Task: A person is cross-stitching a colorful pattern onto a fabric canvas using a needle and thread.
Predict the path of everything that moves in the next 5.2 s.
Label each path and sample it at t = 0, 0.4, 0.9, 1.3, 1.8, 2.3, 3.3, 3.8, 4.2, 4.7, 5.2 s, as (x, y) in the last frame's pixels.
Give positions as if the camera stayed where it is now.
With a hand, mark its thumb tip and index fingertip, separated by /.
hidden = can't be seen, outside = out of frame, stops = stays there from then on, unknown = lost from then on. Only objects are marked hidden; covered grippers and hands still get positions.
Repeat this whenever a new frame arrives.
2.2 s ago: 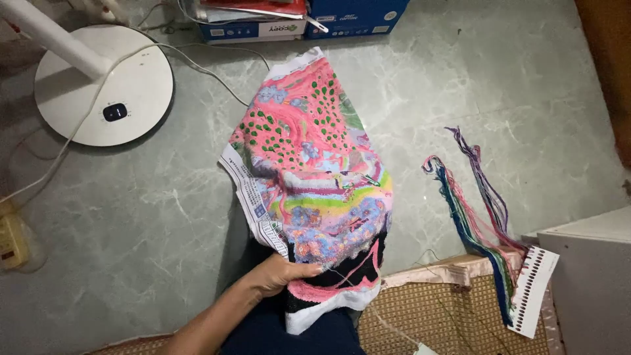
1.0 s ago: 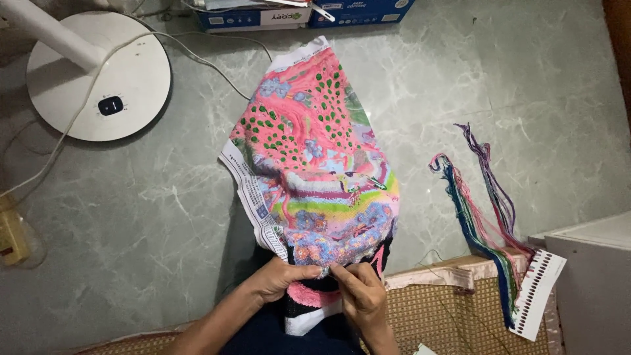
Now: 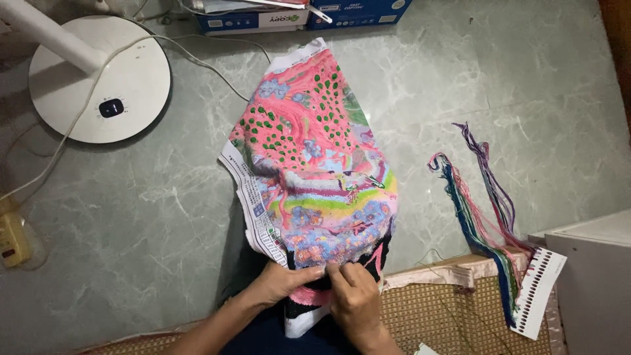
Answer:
needle with pale thread: (327, 266) (329, 264) (329, 265) (328, 265) (335, 267) (325, 270) (435, 269) (354, 248) (328, 261) stops
left hand: (317, 275)/(316, 243) (318, 271)/(322, 244) (318, 269)/(325, 258) (318, 270)/(328, 250) (320, 270)/(327, 257) (323, 282)/(332, 257) (317, 264)/(321, 240) (313, 267)/(319, 245) stops
right hand: (333, 279)/(329, 262) (336, 273)/(332, 266) (334, 271)/(329, 266) (333, 271)/(329, 269) (341, 270)/(338, 271) (326, 275)/(326, 267) (573, 305)/(580, 269) (356, 258)/(351, 251) (334, 274)/(330, 262) stops

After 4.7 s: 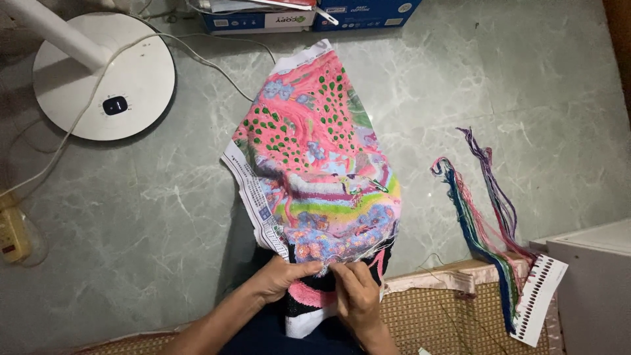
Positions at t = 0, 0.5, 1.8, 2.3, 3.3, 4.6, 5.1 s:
needle with pale thread: (329, 263) (328, 264) (328, 263) (329, 264) (331, 264) (328, 279) (357, 285)
left hand: (317, 269)/(322, 252) (316, 270)/(322, 248) (317, 270)/(318, 246) (316, 268)/(319, 251) (320, 268)/(319, 252) (321, 281)/(329, 274) (319, 267)/(327, 253)
right hand: (337, 277)/(331, 263) (338, 277)/(331, 264) (336, 277)/(331, 261) (336, 274)/(331, 265) (335, 271)/(332, 270) (324, 286)/(325, 280) unknown

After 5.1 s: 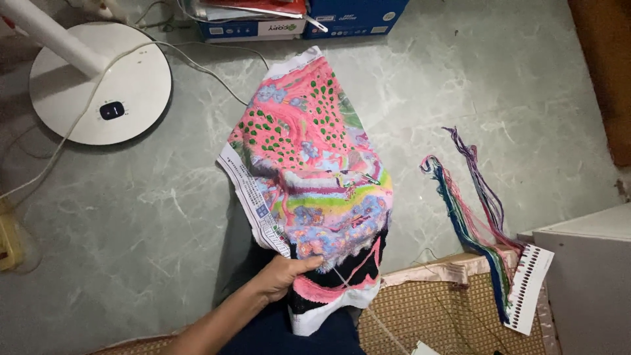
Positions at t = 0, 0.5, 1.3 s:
needle with pale thread: (355, 278) (379, 283) (327, 266)
left hand: (318, 263)/(324, 251) (315, 274)/(323, 248) (311, 275)/(318, 255)

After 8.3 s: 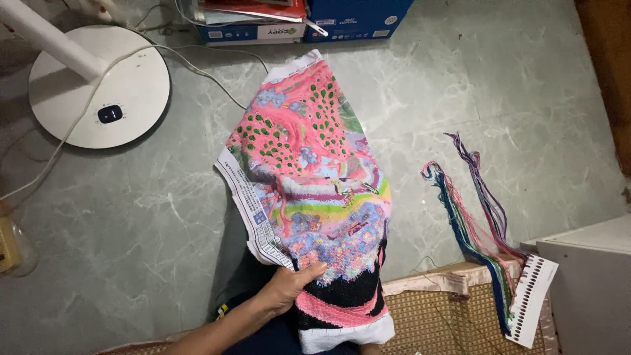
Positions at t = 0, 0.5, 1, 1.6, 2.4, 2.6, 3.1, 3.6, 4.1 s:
needle with pale thread: hidden hidden (364, 340) (339, 267) (431, 275) (343, 277) (328, 267) stops
left hand: (321, 270)/(326, 257) (323, 276)/(326, 251) (319, 280)/(327, 257) (316, 287)/(325, 265) (307, 277)/(314, 249) (315, 274)/(321, 255) (313, 273)/(319, 259) (313, 271)/(319, 261) (314, 273)/(319, 254)

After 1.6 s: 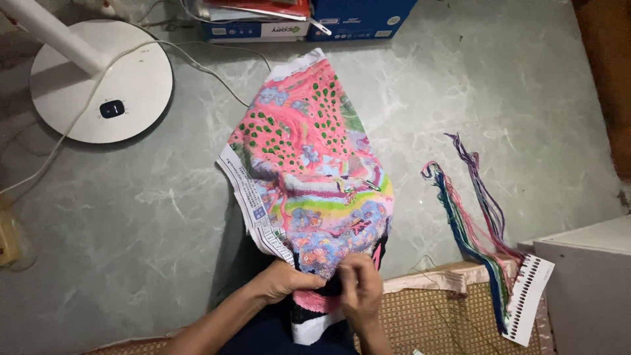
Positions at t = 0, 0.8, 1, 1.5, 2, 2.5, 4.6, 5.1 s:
needle with pale thread: (341, 265) (432, 276) (344, 276) (329, 265) (328, 265) (327, 264) (352, 303) (352, 291)
left hand: (318, 285)/(326, 263) (309, 275)/(316, 248) (317, 273)/(323, 254) (314, 271)/(320, 258) (315, 270)/(321, 260) (315, 271)/(321, 253) (319, 284)/(331, 264) (313, 280)/(323, 266)
right hand: (343, 267)/(341, 267) (527, 297)/(546, 301) (359, 288)/(353, 277) (334, 278)/(329, 265) (334, 279)/(329, 266) (335, 278)/(329, 265) (359, 334)/(369, 344) unknown

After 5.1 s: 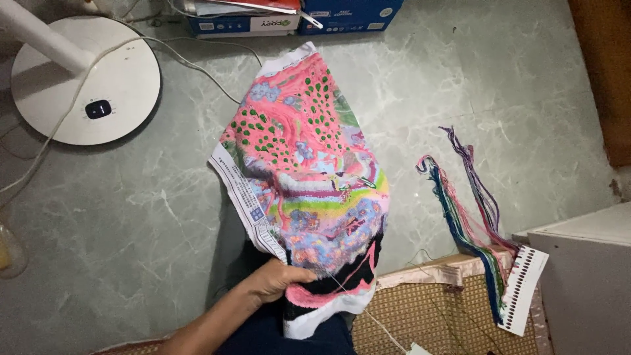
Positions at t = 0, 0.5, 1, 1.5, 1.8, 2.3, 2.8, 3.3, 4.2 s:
needle with pale thread: (348, 288) (347, 276) (329, 264) (326, 266) (325, 266) (324, 266) (323, 265) (327, 265) (331, 268)
left hand: (308, 277)/(319, 262) (314, 275)/(321, 256) (312, 273)/(319, 258) (311, 273)/(317, 257) (311, 273)/(318, 255) (312, 274)/(317, 254) (312, 274)/(313, 247) (313, 271)/(316, 258) (317, 274)/(323, 259)

